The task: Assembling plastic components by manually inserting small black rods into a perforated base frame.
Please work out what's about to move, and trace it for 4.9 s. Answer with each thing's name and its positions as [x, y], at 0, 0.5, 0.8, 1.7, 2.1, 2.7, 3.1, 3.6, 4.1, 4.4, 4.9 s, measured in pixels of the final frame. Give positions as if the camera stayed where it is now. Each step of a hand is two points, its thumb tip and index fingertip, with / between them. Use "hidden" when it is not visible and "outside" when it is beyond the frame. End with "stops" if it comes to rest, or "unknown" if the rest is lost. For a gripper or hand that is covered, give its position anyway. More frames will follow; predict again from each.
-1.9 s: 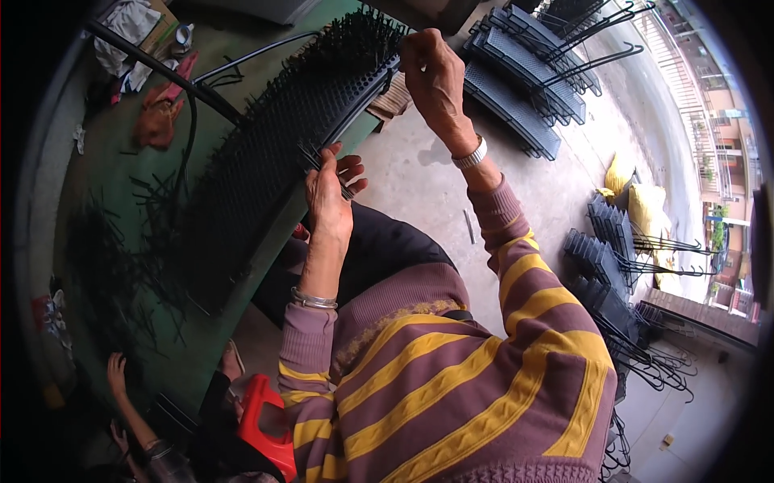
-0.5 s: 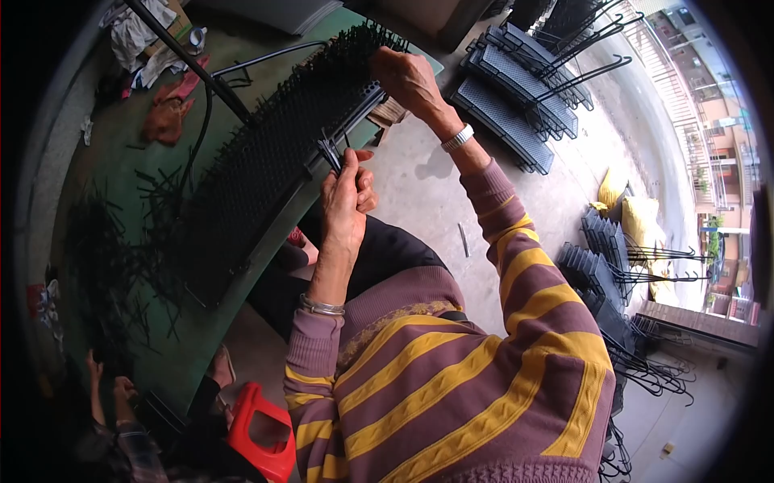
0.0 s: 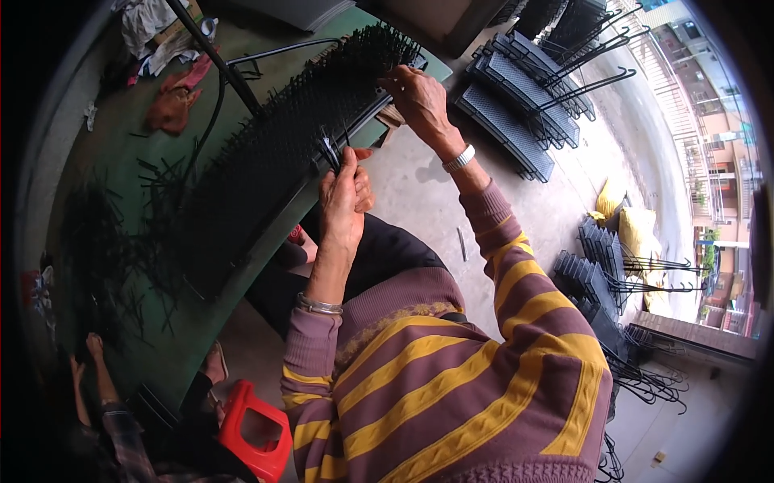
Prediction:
left hand: [349, 145]/[369, 153] [335, 141]/[352, 145] stops
right hand: [386, 79]/[393, 80] [363, 70]/[369, 67] [344, 49]/[348, 44] [328, 61]/[331, 58] [342, 111]/[344, 110] [328, 60]/[331, 55] [322, 62]/[325, 56] [354, 68]/[355, 66] [334, 61]/[334, 59] [345, 102]/[338, 98] [360, 50]/[361, 46]

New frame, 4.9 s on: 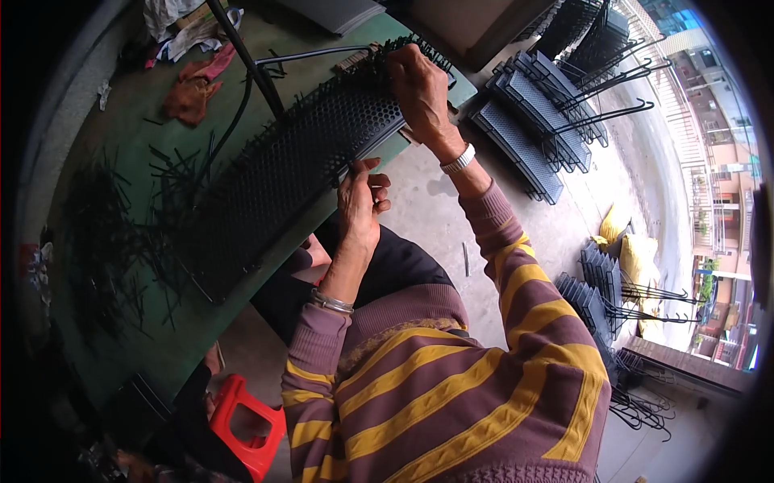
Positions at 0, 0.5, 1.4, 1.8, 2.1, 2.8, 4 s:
small bunch of black rods: [351, 165] [358, 159] [363, 155] [361, 158] [361, 156] [374, 153] [370, 159]
left hand: [362, 156]/[379, 160] [365, 155]/[387, 157] [375, 156]/[394, 160] [372, 154]/[394, 158] [373, 154]/[394, 158] [381, 156]/[405, 174] [379, 156]/[403, 168]
right hand: [393, 63]/[394, 59] [374, 70]/[376, 67] [397, 64]/[399, 61] [380, 92]/[378, 84] [393, 109]/[390, 105] [388, 70]/[391, 67] [412, 62]/[414, 60]

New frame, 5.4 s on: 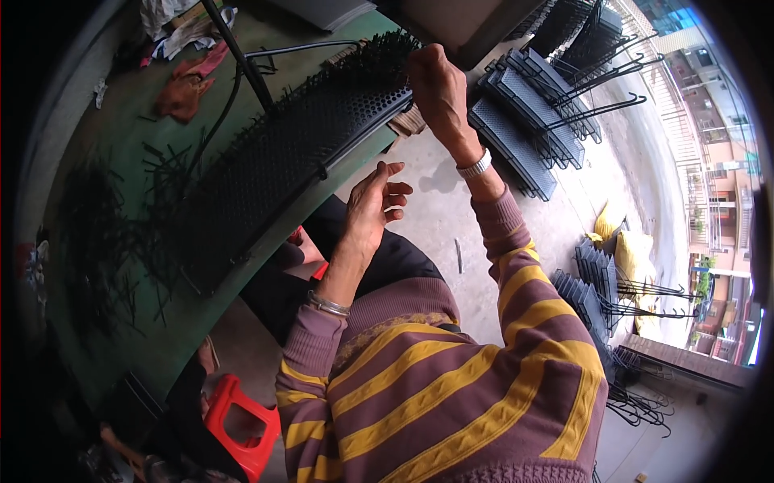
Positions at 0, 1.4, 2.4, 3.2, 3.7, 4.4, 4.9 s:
left hand: [382, 160]/[401, 170] [266, 186]/[316, 143] [292, 238]/[240, 208] [180, 312]/[197, 293] [153, 307]/[168, 284] [164, 306]/[176, 287] [151, 298]/[164, 280]
right hand: [410, 63]/[416, 61] [384, 66]/[383, 63] [308, 168]/[294, 133] [169, 188]/[197, 158] [107, 215]/[110, 173] [104, 199]/[93, 174] [96, 206]/[93, 191]

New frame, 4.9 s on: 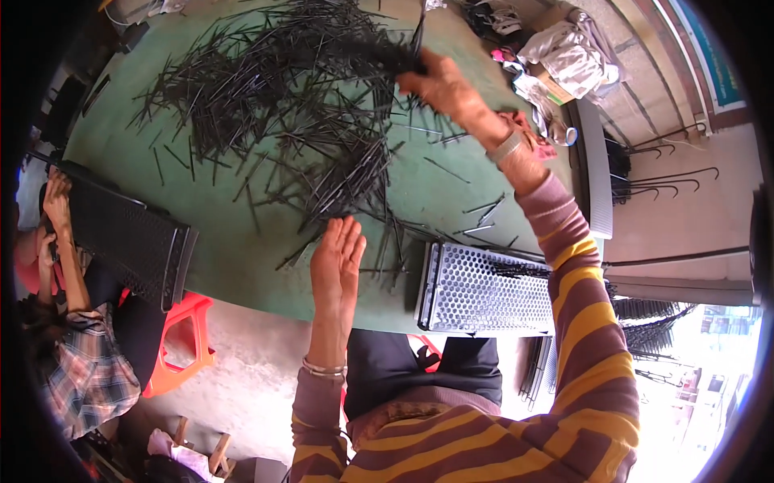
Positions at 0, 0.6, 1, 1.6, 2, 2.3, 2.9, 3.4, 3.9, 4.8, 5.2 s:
thick bundle of black rods: hidden [356, 156] [359, 170] [365, 159] [373, 138] [371, 144] [376, 146] [373, 167] [321, 152] [353, 172] [356, 171]
left hand: [326, 225]/[340, 220] [295, 205]/[300, 201] [335, 140]/[346, 164] [358, 114]/[364, 127] [344, 95]/[350, 101] [333, 95]/[341, 104] [340, 103]/[347, 113] [355, 126]/[384, 131] [351, 146]/[342, 143] [364, 190]/[342, 165] [363, 185]/[354, 177]
right hand: [393, 85]/[397, 68] [382, 129]/[403, 127] [354, 147]/[372, 145] [375, 175]/[376, 148] [400, 207]/[405, 144] [396, 185]/[406, 172] [442, 187]/[443, 179] [399, 154]/[395, 139] [376, 204]/[371, 167] [325, 166]/[346, 143] [374, 99]/[354, 121]

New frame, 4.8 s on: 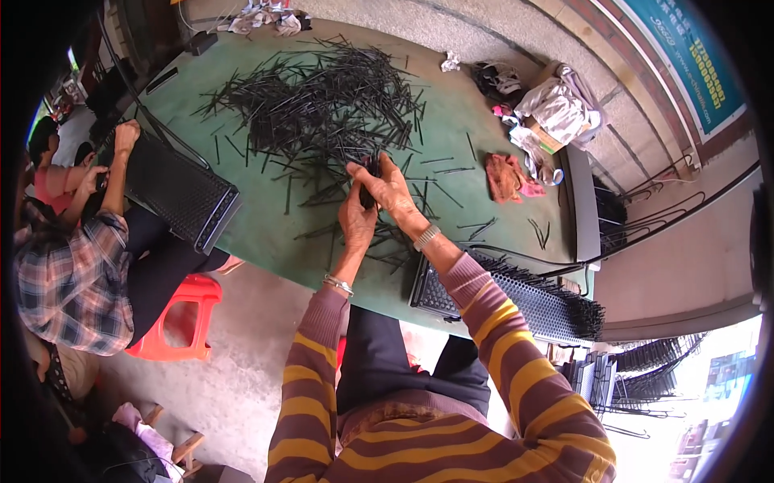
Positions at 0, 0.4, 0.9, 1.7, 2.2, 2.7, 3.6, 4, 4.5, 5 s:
thick bundle of black rods: [369, 184] [371, 181] [341, 168] [373, 191] [361, 186] [333, 184] [373, 205] [367, 228] [363, 234] [351, 232]
left hand: [376, 201]/[361, 179] [375, 197]/[369, 190] [359, 168]/[360, 184] [354, 165]/[367, 173] [350, 156]/[355, 163] [352, 175]/[347, 175] [384, 217]/[369, 201] [383, 228]/[372, 222] [379, 235]/[369, 231] [372, 231]/[367, 229]
right hand: [350, 170]/[366, 162] [390, 124]/[374, 141] [349, 163]/[355, 174] [370, 163]/[378, 169] [372, 163]/[368, 159] [384, 216]/[373, 200] [361, 207]/[368, 187] [377, 206]/[365, 205] [433, 193]/[408, 190] [515, 236]/[496, 231]

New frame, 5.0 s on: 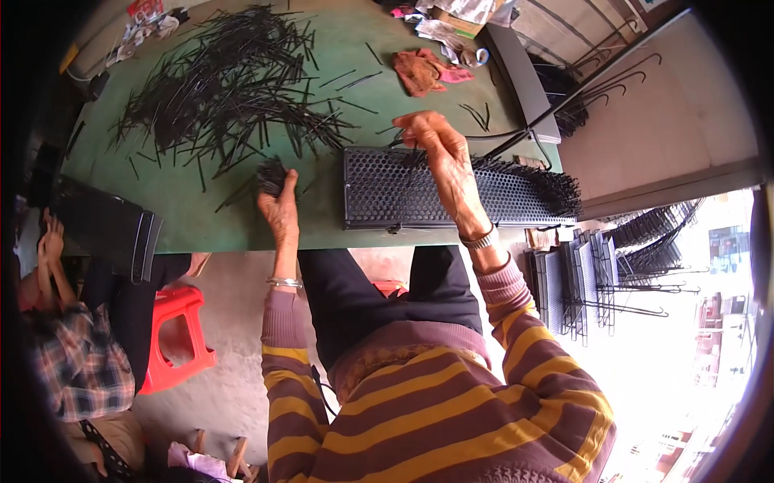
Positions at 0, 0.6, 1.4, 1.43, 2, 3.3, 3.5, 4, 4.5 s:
thick bundle of black rods: [271, 179] [345, 225] [358, 232] stops
single black rod: hidden hidden hidden hidden [345, 124] [372, 145] [370, 147] hidden hidden
left hand: [291, 169]/[286, 169] [346, 203]/[353, 198] [372, 219]/[380, 227] [372, 218]/[380, 226] [378, 220]/[384, 229] [373, 211]/[377, 211] [375, 212]/[379, 214] stops
right hand: [424, 114]/[402, 117] [401, 126]/[399, 123] [363, 129]/[362, 126] [363, 128]/[362, 126] [363, 135]/[362, 130] [387, 130]/[389, 130] [386, 133]/[387, 132] [376, 141]/[377, 136] [380, 165]/[380, 167]

